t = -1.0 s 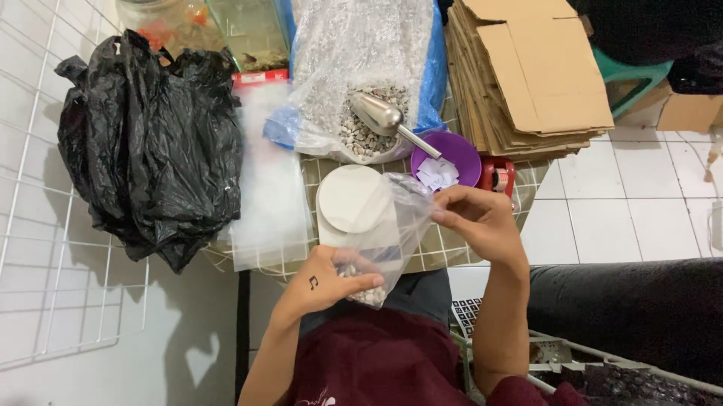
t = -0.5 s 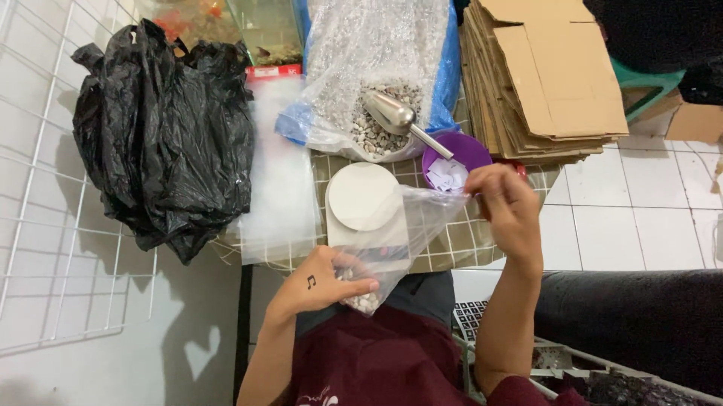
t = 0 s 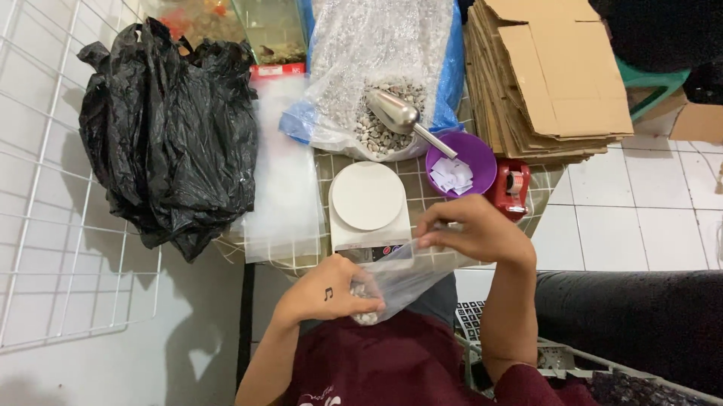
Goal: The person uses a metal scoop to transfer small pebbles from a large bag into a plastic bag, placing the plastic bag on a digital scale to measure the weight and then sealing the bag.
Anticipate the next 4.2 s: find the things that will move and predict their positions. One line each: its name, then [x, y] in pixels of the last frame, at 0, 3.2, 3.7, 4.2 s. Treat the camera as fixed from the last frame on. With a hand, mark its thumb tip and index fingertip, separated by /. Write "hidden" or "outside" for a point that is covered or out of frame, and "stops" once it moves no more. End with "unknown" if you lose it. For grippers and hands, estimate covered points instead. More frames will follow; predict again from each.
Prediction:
clear plastic bag with pebbles: [393, 279] [342, 203] [340, 200] [340, 178]
left hand: [390, 301]/[371, 308] [342, 243]/[341, 240] [341, 245]/[339, 242] [358, 246]/[351, 215]

